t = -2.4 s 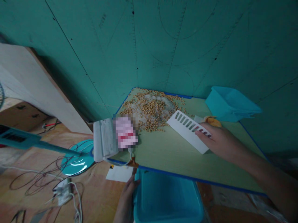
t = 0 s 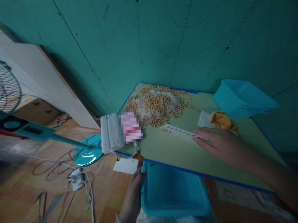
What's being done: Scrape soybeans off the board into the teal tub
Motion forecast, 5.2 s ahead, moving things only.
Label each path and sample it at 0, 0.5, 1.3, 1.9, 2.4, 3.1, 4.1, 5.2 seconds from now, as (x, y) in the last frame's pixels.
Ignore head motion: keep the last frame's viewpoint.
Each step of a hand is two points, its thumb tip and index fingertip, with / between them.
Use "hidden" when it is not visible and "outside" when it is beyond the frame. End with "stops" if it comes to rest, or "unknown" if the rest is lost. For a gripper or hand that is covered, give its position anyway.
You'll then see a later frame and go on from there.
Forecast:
white slotted plastic scraper: (186, 133) (181, 149) (187, 186) (183, 201) (175, 146) (178, 164) (180, 127) (175, 133)
teal plastic tub: (174, 189) (172, 188) (168, 187) (162, 182) (167, 186) (163, 185) (166, 187) (166, 187)
left hand: (147, 171)/(149, 163) (144, 170)/(146, 162) (144, 170)/(146, 163) (143, 171)/(145, 161) (140, 172)/(143, 166) (137, 170)/(139, 166) (140, 172)/(143, 165) (140, 173)/(143, 164)
right hand: (196, 138)/(189, 135) (199, 156)/(189, 155) (212, 196)/(194, 190) (215, 206)/(198, 203) (194, 150)/(185, 149) (198, 173)/(185, 169) (192, 132)/(188, 129) (187, 137)/(182, 135)

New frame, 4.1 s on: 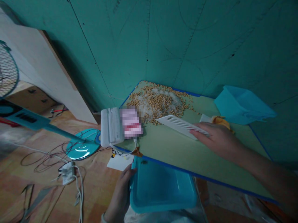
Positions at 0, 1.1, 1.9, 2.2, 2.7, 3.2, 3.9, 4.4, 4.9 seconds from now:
white slotted plastic scraper: (182, 126) (176, 133) (174, 139) (180, 164) (185, 176) (187, 130) (175, 124) (174, 112) (185, 117)
right hand: (193, 132)/(189, 129) (188, 137)/(183, 135) (191, 144)/(182, 142) (203, 166)/(191, 166) (213, 175)/(198, 177) (202, 135)/(195, 132) (189, 126)/(179, 124) (187, 116)/(179, 113) (195, 120)/(190, 117)

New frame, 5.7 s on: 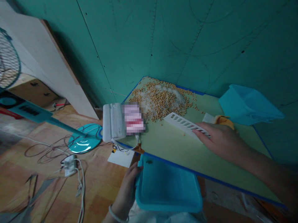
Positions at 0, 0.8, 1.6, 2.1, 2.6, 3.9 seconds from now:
white slotted plastic scraper: (185, 126) (183, 129) (182, 134) (184, 146) hidden (180, 168)
right hand: (196, 131)/(194, 129) (194, 134)/(190, 132) (194, 140)/(189, 138) (200, 152)/(191, 151) unknown

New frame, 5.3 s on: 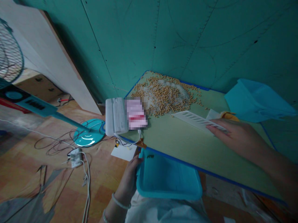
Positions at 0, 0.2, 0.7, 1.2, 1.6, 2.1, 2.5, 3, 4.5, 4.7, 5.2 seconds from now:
white slotted plastic scraper: (198, 121) (197, 122) (196, 128) (192, 161) (195, 167) (186, 116) (177, 116) (175, 118) (180, 126) (179, 126) (173, 120)
right hand: (210, 127)/(206, 124) (209, 128)/(205, 125) (210, 135)/(204, 132) (222, 166)/(206, 165) (222, 170)/(207, 170) (198, 119)/(195, 115) (188, 120)/(185, 117) (185, 121)/(182, 118) (191, 131)/(186, 129) (190, 131)/(186, 127) (183, 124)/(179, 121)

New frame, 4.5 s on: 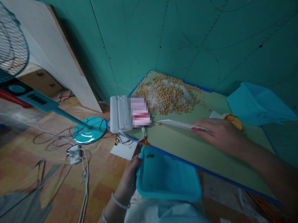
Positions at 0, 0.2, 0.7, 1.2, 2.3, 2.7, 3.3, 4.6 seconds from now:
white slotted plastic scraper: (184, 126) (183, 125) (178, 119) (177, 122) (187, 177) (191, 142) (184, 175) (182, 122)
left hand: (142, 157)/(145, 152) (141, 156)/(144, 152) (141, 156)/(144, 152) (141, 156)/(145, 150) (142, 155)/(145, 152) (143, 156)/(146, 149) (147, 154)/(151, 147) unknown
right hand: (195, 130)/(190, 128) (195, 130)/(189, 127) (187, 124)/(184, 120) (189, 126)/(183, 125) (215, 180)/(200, 178) (209, 148)/(201, 145) (209, 178)/(196, 176) (198, 128)/(190, 124)

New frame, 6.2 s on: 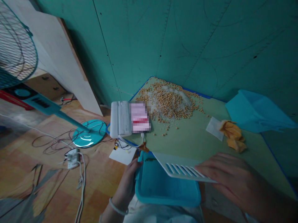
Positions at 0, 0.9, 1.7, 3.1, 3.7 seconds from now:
white slotted plastic scraper: (183, 167) (184, 137) (184, 138) (192, 144) (189, 140)
teal plastic tub: (167, 181) (166, 180) (166, 179) (162, 175) (162, 176)
right hand: (209, 175)/(198, 173) (196, 144)/(192, 141) (197, 146)/(193, 143) (207, 153)/(204, 153) (200, 145)/(199, 144)

